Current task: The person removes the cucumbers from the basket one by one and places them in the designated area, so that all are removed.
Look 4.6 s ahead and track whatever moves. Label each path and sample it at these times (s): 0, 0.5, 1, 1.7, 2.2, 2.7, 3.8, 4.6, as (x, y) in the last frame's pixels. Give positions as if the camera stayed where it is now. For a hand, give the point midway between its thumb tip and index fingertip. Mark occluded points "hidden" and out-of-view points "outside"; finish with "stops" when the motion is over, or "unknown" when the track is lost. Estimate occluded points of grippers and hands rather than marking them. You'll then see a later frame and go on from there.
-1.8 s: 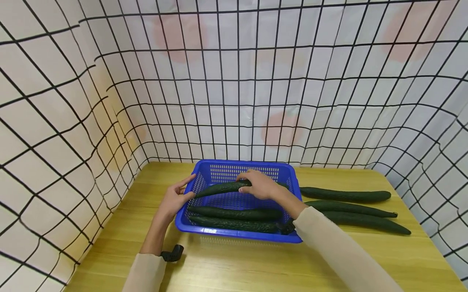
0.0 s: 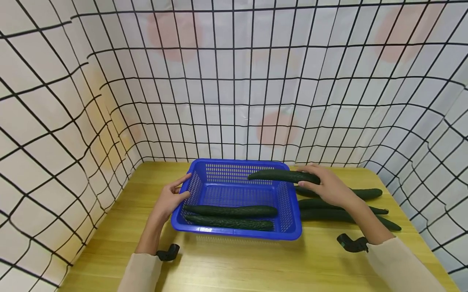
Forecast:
long dark green cucumber: (297, 177) (316, 187) (340, 195) (351, 217) (350, 223) (351, 225) (354, 228) (354, 228)
right hand: (300, 176) (318, 185) (342, 195) (348, 215) (347, 223) (345, 225) (313, 189) (273, 184)

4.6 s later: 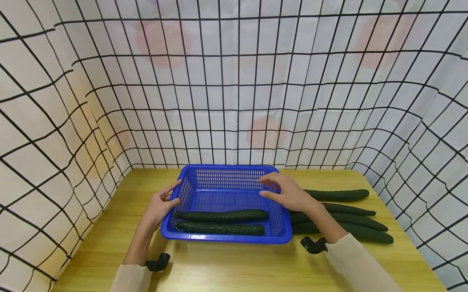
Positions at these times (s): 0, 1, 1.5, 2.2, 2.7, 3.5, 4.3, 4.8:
long dark green cucumber: (222, 217) (222, 217) (221, 219) (221, 209) (225, 205) (238, 186) (286, 189) (314, 193)
right hand: (262, 188) (234, 209) (235, 219) (231, 209) (232, 204) (251, 185) (295, 188) (323, 193)

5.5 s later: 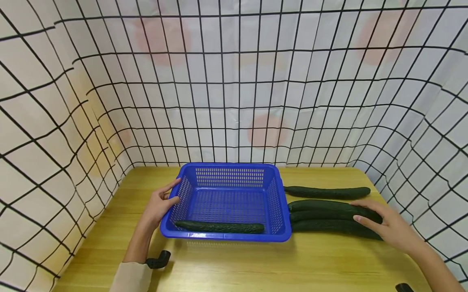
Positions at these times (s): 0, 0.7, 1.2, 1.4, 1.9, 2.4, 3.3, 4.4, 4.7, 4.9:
long dark green cucumber: (340, 208) (340, 235) (341, 233) (341, 235) stops
right hand: (354, 209) (344, 233) (339, 233) (339, 236) (336, 220) (317, 206) (267, 195) (229, 216) (230, 220) (230, 223)

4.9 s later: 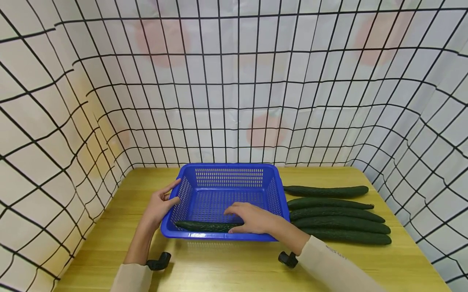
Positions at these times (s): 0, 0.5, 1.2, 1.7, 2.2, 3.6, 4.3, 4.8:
bumpy dark green cucumber: (220, 227) (220, 227) (222, 223) (223, 219) (231, 208) (294, 205) (335, 218) (341, 230)
right hand: (230, 223) (234, 229) (233, 223) (230, 219) (239, 207) (300, 204) (340, 220) (349, 231)

